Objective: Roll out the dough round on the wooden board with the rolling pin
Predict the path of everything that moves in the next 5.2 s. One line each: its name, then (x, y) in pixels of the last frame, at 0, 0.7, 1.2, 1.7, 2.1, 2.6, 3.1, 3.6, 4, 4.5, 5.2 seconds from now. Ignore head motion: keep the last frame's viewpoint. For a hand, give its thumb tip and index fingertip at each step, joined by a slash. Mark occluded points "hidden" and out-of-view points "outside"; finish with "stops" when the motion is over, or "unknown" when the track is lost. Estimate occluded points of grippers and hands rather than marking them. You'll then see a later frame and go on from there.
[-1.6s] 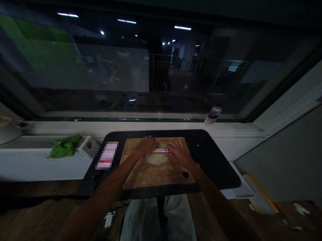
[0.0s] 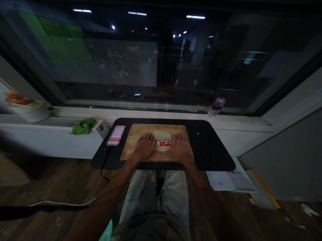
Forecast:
wooden rolling pin with red label: (164, 143) (163, 148) (162, 152) (162, 147) (163, 142) (162, 140) (161, 138) (161, 138) (162, 140) (163, 143) (163, 145)
left hand: (154, 141)/(155, 137) (154, 145)/(157, 141) (152, 152)/(155, 146) (151, 141)/(151, 135) (152, 133)/(151, 129) (152, 129)/(151, 129) (152, 125)/(150, 128) (154, 128)/(151, 131) (154, 132)/(150, 135) (154, 136)/(151, 139) (153, 137)/(150, 140)
right hand: (174, 139)/(175, 136) (176, 145)/(176, 139) (177, 148)/(177, 142) (175, 139)/(175, 133) (172, 131)/(173, 130) (173, 127)/(174, 129) (173, 124)/(174, 127) (171, 127)/(172, 131) (170, 132)/(172, 135) (170, 135)/(172, 138) (171, 136)/(173, 139)

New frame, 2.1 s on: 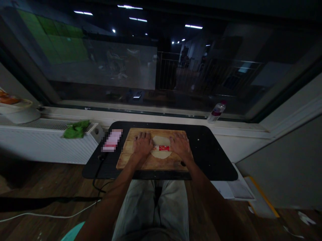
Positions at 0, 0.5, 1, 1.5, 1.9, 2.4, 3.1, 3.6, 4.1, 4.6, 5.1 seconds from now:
left hand: (150, 138)/(150, 134) (151, 134)/(150, 133) (151, 130)/(149, 133) (153, 132)/(149, 136) (153, 137)/(148, 140) (153, 141)/(149, 144) (152, 142)/(148, 146) (153, 139)/(149, 142) (153, 133)/(151, 137) (155, 130)/(152, 133) (155, 130)/(152, 123)
right hand: (172, 136)/(172, 135) (172, 132)/(174, 134) (173, 129)/(173, 132) (170, 132)/(171, 136) (170, 138)/(171, 141) (170, 140)/(172, 143) (171, 142)/(172, 145) (171, 139)/(173, 143) (170, 136)/(172, 139) (170, 131)/(171, 135) (168, 132)/(171, 127)

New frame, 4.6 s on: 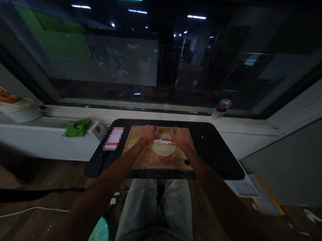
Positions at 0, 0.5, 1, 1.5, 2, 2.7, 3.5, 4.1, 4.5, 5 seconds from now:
wooden rolling pin with red label: (163, 142) (163, 142) (163, 143) (164, 146) (163, 149) (163, 153) (162, 146) (163, 141) (164, 143) (166, 148)
left hand: (157, 127)/(154, 131) (157, 127)/(154, 121) (159, 132)/(157, 126) (157, 138)/(156, 132) (156, 143)/(155, 136) (156, 149)/(156, 140) (158, 137)/(156, 130) (157, 122)/(156, 119) (157, 126)/(154, 122) (158, 132)/(156, 126)
right hand: (173, 129)/(174, 132) (170, 129)/(174, 124) (169, 133)/(173, 126) (169, 138)/(173, 130) (170, 143)/(173, 137) (170, 148)/(174, 141) (168, 138)/(172, 130) (171, 124)/(173, 124) (170, 130)/(173, 125) (173, 136)/(176, 130)

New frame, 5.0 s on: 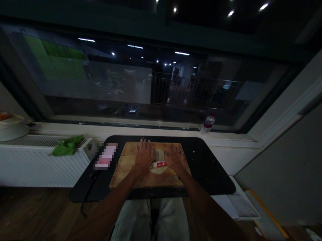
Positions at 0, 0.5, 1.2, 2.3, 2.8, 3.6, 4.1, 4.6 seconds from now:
wooden rolling pin with red label: (159, 164) (159, 168) (158, 164) (158, 154) (158, 154) (159, 157) (159, 154) (158, 152)
left hand: (152, 148)/(149, 142) (148, 163)/(147, 155) (145, 155)/(146, 148) (149, 142)/(147, 142) (150, 143)/(147, 144) (151, 149)/(150, 147) (150, 143)/(149, 145) (150, 138)/(148, 140)
right hand: (166, 151)/(169, 145) (171, 159)/(171, 152) (169, 153)/(170, 150) (169, 138)/(169, 140) (168, 142)/(169, 142) (168, 148)/(169, 146) (168, 142)/(169, 144) (166, 138)/(167, 138)

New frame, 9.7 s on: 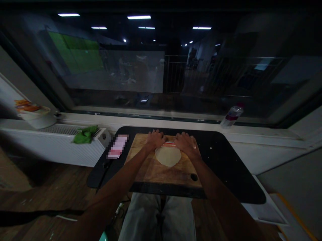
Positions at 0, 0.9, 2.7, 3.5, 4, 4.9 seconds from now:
wooden rolling pin with red label: (170, 144) (171, 142) (171, 144) (171, 143) (178, 133) (180, 132)
flat dough round: (168, 155) (168, 155) (168, 155) (168, 155) (170, 154) (175, 165)
left hand: (165, 136)/(163, 137) (167, 137)/(164, 137) (163, 141)/(163, 142) (154, 136)/(156, 131) (163, 143)/(163, 138) (170, 149)/(168, 144)
right hand: (175, 137)/(176, 138) (176, 138)/(177, 137) (178, 140)/(179, 140) (181, 149)/(179, 142) (186, 143)/(186, 135) (187, 142)/(187, 134)

